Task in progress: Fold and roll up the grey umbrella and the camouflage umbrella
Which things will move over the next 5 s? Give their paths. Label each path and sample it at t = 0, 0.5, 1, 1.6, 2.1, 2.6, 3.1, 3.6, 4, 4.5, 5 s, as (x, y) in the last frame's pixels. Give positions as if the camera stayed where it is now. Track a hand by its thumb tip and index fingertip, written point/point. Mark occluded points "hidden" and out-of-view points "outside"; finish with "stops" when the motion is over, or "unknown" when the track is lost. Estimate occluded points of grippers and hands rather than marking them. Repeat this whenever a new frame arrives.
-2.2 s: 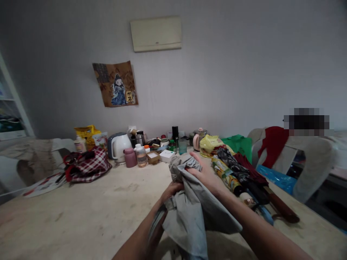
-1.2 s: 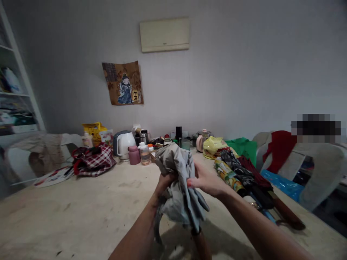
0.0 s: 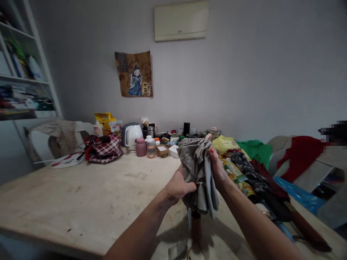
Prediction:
grey folding umbrella with wooden handle: (198, 178) (199, 181) (199, 178) (199, 179) (191, 181) (201, 178) (198, 180) (200, 185) (205, 186) (198, 180) (202, 181)
left hand: (200, 189)/(197, 164) (198, 173)/(194, 163) (199, 179)/(193, 169) (186, 166)/(182, 170) (180, 156)/(177, 164) (184, 168)/(174, 151) (215, 196)/(203, 165) (209, 198)/(208, 186) (215, 211)/(214, 183) (205, 191)/(204, 182) (214, 201)/(210, 176)
right hand: (208, 148)/(198, 145) (205, 145)/(200, 146) (204, 145)/(201, 147) (205, 145)/(203, 147) (193, 151)/(200, 142) (202, 148)/(213, 137) (196, 155)/(205, 138) (189, 166)/(214, 128) (204, 151)/(214, 133) (193, 161)/(207, 132) (203, 146)/(208, 142)

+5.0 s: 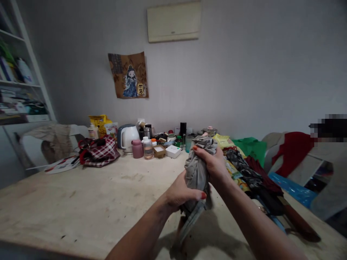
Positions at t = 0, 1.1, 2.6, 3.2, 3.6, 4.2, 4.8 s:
grey folding umbrella with wooden handle: (196, 179) (195, 175) (208, 169) (195, 161) (192, 166) (189, 172) (185, 159)
left hand: (208, 199)/(204, 175) (203, 190)/(196, 174) (189, 176)/(201, 175) (194, 179)/(193, 172) (195, 194)/(195, 167) (197, 192)/(193, 175) (190, 176)/(185, 171)

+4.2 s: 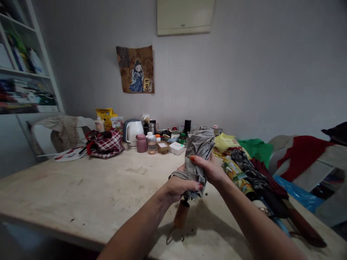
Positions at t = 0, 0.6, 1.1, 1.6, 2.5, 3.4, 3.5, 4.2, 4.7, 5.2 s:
grey folding umbrella with wooden handle: (195, 168) (191, 155) (211, 165) (199, 163) (197, 168) (201, 167) (200, 169) (199, 170) (176, 157) (183, 157)
left hand: (202, 187)/(199, 171) (195, 172)/(190, 167) unknown
right hand: (190, 156)/(191, 154) (180, 175)/(176, 162) (186, 175)/(181, 173) (202, 163)/(203, 162) unknown

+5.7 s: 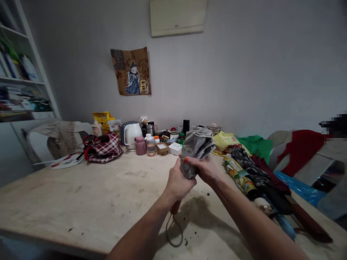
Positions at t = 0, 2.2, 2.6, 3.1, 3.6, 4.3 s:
grey folding umbrella with wooden handle: (192, 159) (190, 165) (182, 158) (179, 155) (178, 154) (175, 158)
left hand: (194, 181)/(190, 167) (198, 176)/(192, 167) (190, 169)/(179, 155) (185, 168)/(162, 147) (184, 168)/(163, 146) (184, 168)/(179, 164)

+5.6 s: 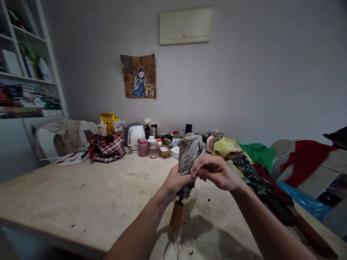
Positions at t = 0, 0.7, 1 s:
left hand: (199, 177)/(193, 168) (196, 177)/(185, 155) (187, 171)/(184, 161)
right hand: (197, 170)/(196, 174) (195, 169)/(195, 173) (186, 167)/(186, 171)

